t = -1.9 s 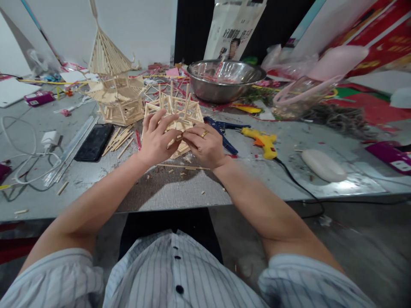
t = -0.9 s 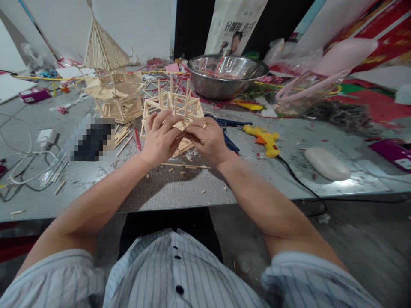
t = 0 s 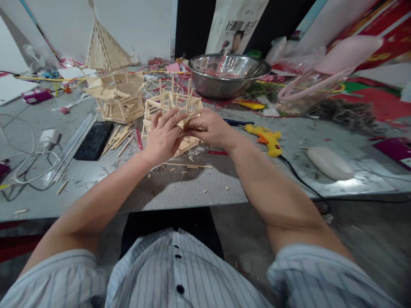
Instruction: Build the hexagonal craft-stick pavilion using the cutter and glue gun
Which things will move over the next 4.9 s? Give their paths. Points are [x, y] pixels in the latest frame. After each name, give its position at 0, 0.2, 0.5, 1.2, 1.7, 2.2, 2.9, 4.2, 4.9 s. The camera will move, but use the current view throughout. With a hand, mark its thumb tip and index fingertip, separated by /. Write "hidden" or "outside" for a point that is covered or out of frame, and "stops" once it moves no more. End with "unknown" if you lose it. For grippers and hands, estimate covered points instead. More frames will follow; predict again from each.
short wooden craft stick: [184, 128] [185, 128] [193, 120] [218, 112] [229, 106] [205, 124] [204, 129] [197, 130] [184, 142]
hexagonal craft-stick frame: [175, 111] [175, 111] [175, 113] [177, 115] [178, 114] [176, 125] stops
left hand: [182, 136]/[181, 135] [183, 135]/[181, 134] [182, 135]/[180, 135] [180, 135]/[179, 135] [179, 136]/[178, 136] [185, 142]/[181, 132] [186, 142]/[175, 148] [194, 153]/[188, 163] [185, 145]/[178, 150]
right hand: [180, 132]/[181, 135] [180, 132]/[182, 134] [197, 121]/[191, 124] [226, 103]/[218, 103] [239, 99]/[227, 100] [213, 117]/[212, 118] [190, 138]/[189, 144] [188, 148]/[192, 153] [175, 157]/[179, 161]

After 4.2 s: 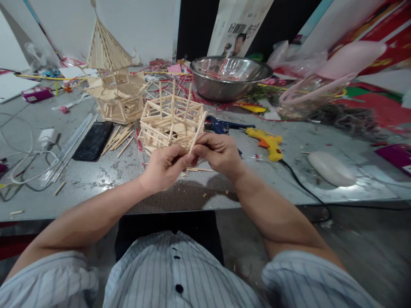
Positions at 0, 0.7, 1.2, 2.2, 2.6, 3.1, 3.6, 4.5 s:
short wooden craft stick: [198, 133] [184, 145] [171, 133] [194, 131] [203, 130] [192, 133] [188, 134] [188, 134]
left hand: [195, 157]/[188, 166] [186, 148]/[179, 153] [177, 137]/[172, 142] [183, 118]/[169, 133] [199, 132]/[203, 118] [173, 141]/[169, 134] [171, 142]/[169, 138] [172, 141]/[169, 139]
right hand: [189, 151]/[192, 157] [175, 160]/[179, 164] [180, 147]/[184, 152] [193, 151]/[202, 154] [208, 129]/[205, 126] [209, 121]/[212, 123] [202, 122]/[204, 126] [201, 124]/[206, 127]

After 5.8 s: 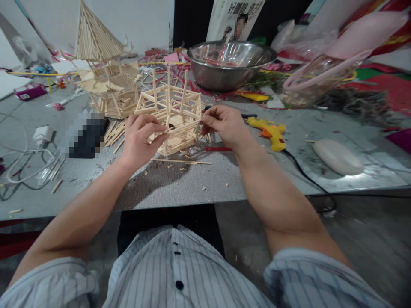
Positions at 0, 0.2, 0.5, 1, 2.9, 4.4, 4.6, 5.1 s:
short wooden craft stick: [184, 127] [184, 127] [184, 127] [185, 127] [175, 143] [176, 139] [177, 142] [162, 128]
blue cutter: [249, 115] [249, 115] [249, 115] [249, 115] [310, 24] hidden [206, 108] [184, 127]
left hand: [167, 134]/[164, 131] [167, 134]/[164, 131] [168, 135]/[164, 131] [168, 133]/[164, 128] [177, 145]/[181, 146] [179, 143]/[179, 150] [182, 145]/[182, 151] [167, 133]/[167, 142]
right hand: [195, 117]/[204, 119] [195, 117]/[204, 119] [195, 117]/[203, 119] [196, 115]/[205, 118] [261, 70]/[272, 88] unknown

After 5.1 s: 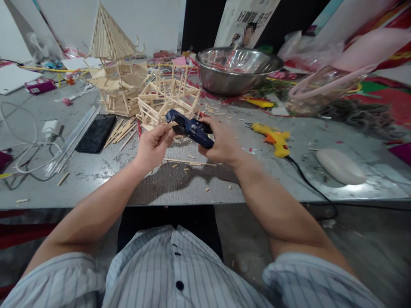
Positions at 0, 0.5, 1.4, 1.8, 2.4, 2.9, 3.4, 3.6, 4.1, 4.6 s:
short wooden craft stick: [172, 127] [172, 130] [168, 133] [169, 132] [168, 130] [168, 130] [168, 129] [169, 129] [170, 131] [185, 135]
blue cutter: [190, 127] [188, 132] [185, 133] [183, 133] [183, 132] [182, 131] [182, 131] [184, 131] [183, 129] [214, 110]
left hand: [178, 131]/[175, 140] [177, 134]/[173, 143] [179, 132]/[170, 146] [178, 130]/[168, 145] [175, 129]/[172, 134] [169, 129]/[169, 135] [169, 129]/[171, 133] [172, 128]/[174, 134] [171, 130]/[169, 139] [179, 139]/[177, 141]
right hand: [200, 147]/[195, 123] [198, 150]/[190, 126] [195, 150]/[190, 134] [192, 150]/[191, 140] [190, 150]/[189, 137] [191, 148]/[191, 139] [192, 148]/[191, 138] [192, 149]/[189, 133] [191, 147]/[192, 138] [195, 133]/[196, 131]

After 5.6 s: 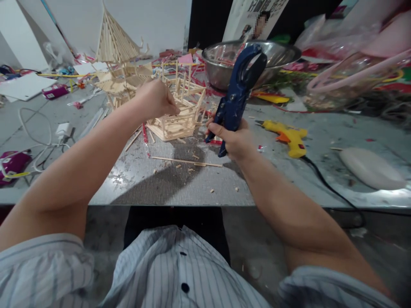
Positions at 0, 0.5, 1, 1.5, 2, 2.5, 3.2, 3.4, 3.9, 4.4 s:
short wooden craft stick: [182, 112] [184, 113] [185, 112] [185, 112] [185, 112] [197, 87] [190, 140] [187, 145] [194, 149] [200, 159]
blue cutter: [236, 96] [236, 96] [237, 96] [237, 96] [246, 89] [230, 107] [223, 120] [223, 127] stops
left hand: [179, 100]/[169, 104] [177, 116]/[174, 111] [179, 115]/[173, 111] [178, 114]/[174, 110] [179, 114]/[175, 111] [186, 95]/[182, 101] [177, 138]/[177, 142] [172, 140]/[174, 144] [181, 145]/[179, 149] [194, 160]/[187, 163]
right hand: [206, 124]/[210, 119] [206, 126]/[210, 119] [205, 126]/[210, 119] [206, 125]/[209, 120] [213, 114]/[216, 113] [221, 120]/[241, 116] [215, 126]/[237, 118] [229, 117]/[240, 115] [203, 163]/[201, 166] [203, 165]/[201, 169]

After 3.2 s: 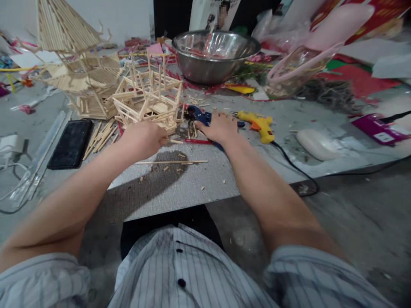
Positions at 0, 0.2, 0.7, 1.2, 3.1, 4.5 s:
short wooden craft stick: [173, 141] [171, 146] [179, 150] [187, 160] [198, 172] [197, 178]
yellow hot glue gun: [259, 124] [259, 124] [259, 124] [259, 124] hidden [210, 115]
left hand: [160, 141]/[160, 144] [155, 143]/[157, 146] [166, 147]/[164, 151] [181, 162]/[174, 165] [186, 169]/[185, 171] [187, 172]/[183, 173]
right hand: [195, 122]/[214, 113] [208, 113]/[217, 110] [190, 163]/[189, 166] [190, 165]/[189, 168] unknown

